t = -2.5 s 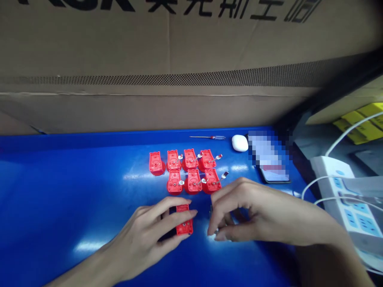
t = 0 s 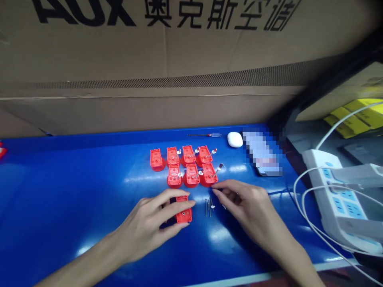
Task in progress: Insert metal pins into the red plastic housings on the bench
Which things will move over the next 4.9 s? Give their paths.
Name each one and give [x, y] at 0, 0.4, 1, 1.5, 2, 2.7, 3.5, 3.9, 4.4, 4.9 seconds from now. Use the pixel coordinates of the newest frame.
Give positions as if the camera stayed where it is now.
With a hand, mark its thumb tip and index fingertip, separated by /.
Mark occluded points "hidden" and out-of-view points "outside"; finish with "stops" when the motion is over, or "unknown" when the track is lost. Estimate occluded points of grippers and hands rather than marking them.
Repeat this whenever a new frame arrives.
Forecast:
red plastic housing: [184, 210] [183, 211] [182, 212] [182, 212] [182, 212] [181, 213] [180, 213] [180, 213] [180, 213] [167, 216]
left hand: [183, 221]/[194, 206] [184, 222]/[194, 206] [183, 223]/[194, 205] [183, 224]/[193, 205] [182, 224]/[193, 205] [183, 225]/[191, 198] [183, 225]/[188, 195] [183, 226]/[188, 195] [183, 226]/[188, 195] [173, 218]/[175, 197]
right hand: [215, 192]/[212, 193] [221, 201]/[215, 200] [223, 209]/[214, 196] [223, 210]/[214, 200] [224, 211]/[216, 200] [216, 215]/[207, 205] [214, 216]/[206, 211] [214, 213]/[207, 210] [216, 213]/[210, 204] [219, 212]/[213, 203]

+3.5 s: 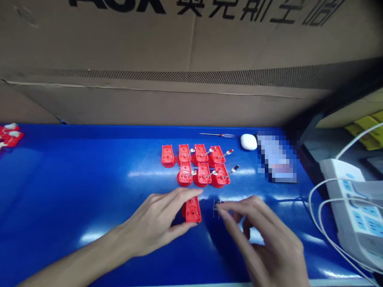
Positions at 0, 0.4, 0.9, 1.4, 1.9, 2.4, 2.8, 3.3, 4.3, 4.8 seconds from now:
red plastic housing: [192, 210] [193, 210] [192, 210] [184, 212] [167, 184] [168, 178] [168, 174] stops
red plastic housing: [185, 174] [185, 174] [185, 174] [185, 174] [185, 174] [185, 174] [185, 174] [185, 174] [185, 193] [186, 212]
small white plastic tab: [194, 172] [194, 172] [194, 172] [194, 172] [194, 172] [194, 172] [194, 172] [194, 172] [195, 194] [192, 220]
left hand: [192, 223]/[199, 193] [192, 223]/[199, 193] [192, 223]/[199, 193] [184, 214]/[191, 193] [167, 189]/[179, 172] [167, 185]/[173, 173] [167, 182]/[166, 180] [166, 182]/[169, 179] [180, 203]/[184, 207] [191, 223]/[194, 212]
right hand: [226, 217]/[218, 210] [225, 214]/[216, 210] [227, 214]/[221, 204] [231, 213]/[224, 204] [240, 211]/[238, 205] [241, 212]/[238, 206] [240, 212]/[238, 205] [240, 211]/[235, 205] [240, 213]/[235, 206] [199, 225]/[194, 218]

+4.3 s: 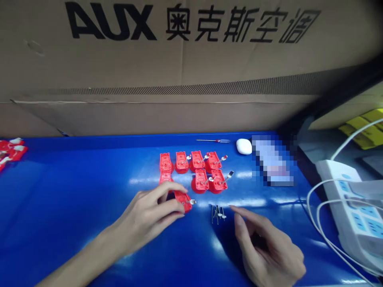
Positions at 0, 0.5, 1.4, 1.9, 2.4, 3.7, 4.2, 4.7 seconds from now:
red plastic housing: [184, 201] [185, 220] [185, 222] [185, 222] [185, 222] [186, 222] stops
small white plastic tab: [193, 202] [190, 228] [229, 211] [225, 210] [224, 208] [221, 210] [223, 211] hidden
left hand: [179, 211]/[183, 215] [190, 231]/[193, 220] [194, 235]/[198, 218] [193, 235]/[197, 216] [193, 236]/[197, 217] [190, 235]/[198, 215] [191, 236]/[198, 213] [187, 227]/[196, 206]
right hand: [239, 219]/[233, 212] [197, 234]/[192, 226] [233, 215]/[233, 210] [232, 216]/[229, 212] [233, 219]/[228, 213] [233, 223]/[224, 214] [239, 229]/[234, 217] [210, 232]/[204, 222]

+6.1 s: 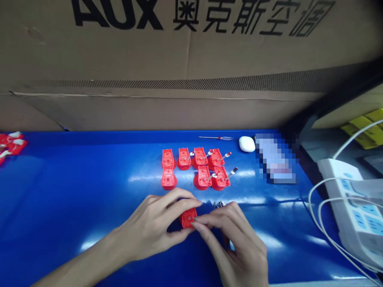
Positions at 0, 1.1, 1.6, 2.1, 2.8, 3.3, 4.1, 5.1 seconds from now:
thin metal pin: [193, 219] [193, 218] [223, 206] [209, 214] [209, 203] [205, 214] hidden hidden
right hand: [203, 223]/[197, 225] [202, 222]/[197, 223] [228, 210]/[230, 205] [216, 213]/[210, 208] [218, 207]/[212, 201] [227, 208]/[220, 200] [220, 224]/[210, 213] [216, 221]/[211, 217]

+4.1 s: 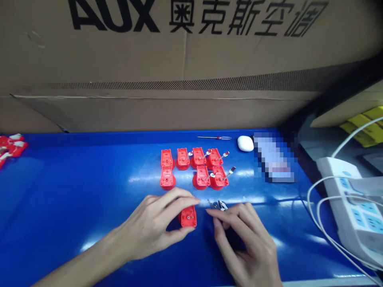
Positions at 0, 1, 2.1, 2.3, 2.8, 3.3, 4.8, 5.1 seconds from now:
red plastic housing: [188, 216] [188, 216] [187, 209] [185, 197] [183, 181] [183, 176] stops
small white plastic tab: [212, 175] [212, 175] [212, 175] [212, 175] [212, 175] [212, 175] [237, 215] [229, 207]
left hand: [190, 226]/[198, 203] [189, 225]/[198, 202] [187, 218]/[196, 198] [182, 207]/[190, 190] [171, 201]/[183, 194] [171, 197]/[186, 188] [185, 209]/[203, 198] [185, 209]/[202, 199]
right hand: [218, 224]/[209, 213] [214, 220]/[209, 217] [218, 213]/[209, 203] [205, 210]/[195, 201] [200, 216]/[196, 220] [217, 195]/[208, 185] [231, 213]/[242, 221] [225, 204]/[236, 212]

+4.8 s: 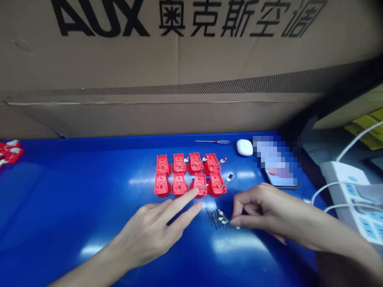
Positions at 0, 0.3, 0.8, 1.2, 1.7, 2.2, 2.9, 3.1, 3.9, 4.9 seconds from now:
red plastic housing: [199, 184] [199, 184] [199, 184] [200, 185] [198, 197] [192, 213] [187, 221] stops
small white plastic tab: [236, 226] [227, 216] hidden hidden hidden hidden hidden hidden hidden hidden
left hand: [181, 220]/[199, 207] [181, 219]/[198, 208] [179, 219]/[198, 207] [185, 228]/[199, 211] [184, 237]/[198, 225] [183, 246]/[197, 240] [187, 233]/[190, 211] stops
right hand: [230, 223]/[241, 232] [224, 213]/[235, 222] [224, 205]/[236, 219] [225, 203]/[232, 213] [215, 210]/[215, 199] [199, 221]/[199, 218] [198, 234]/[195, 236] [196, 243]/[191, 231] [197, 233]/[192, 237] [194, 237]/[189, 231]

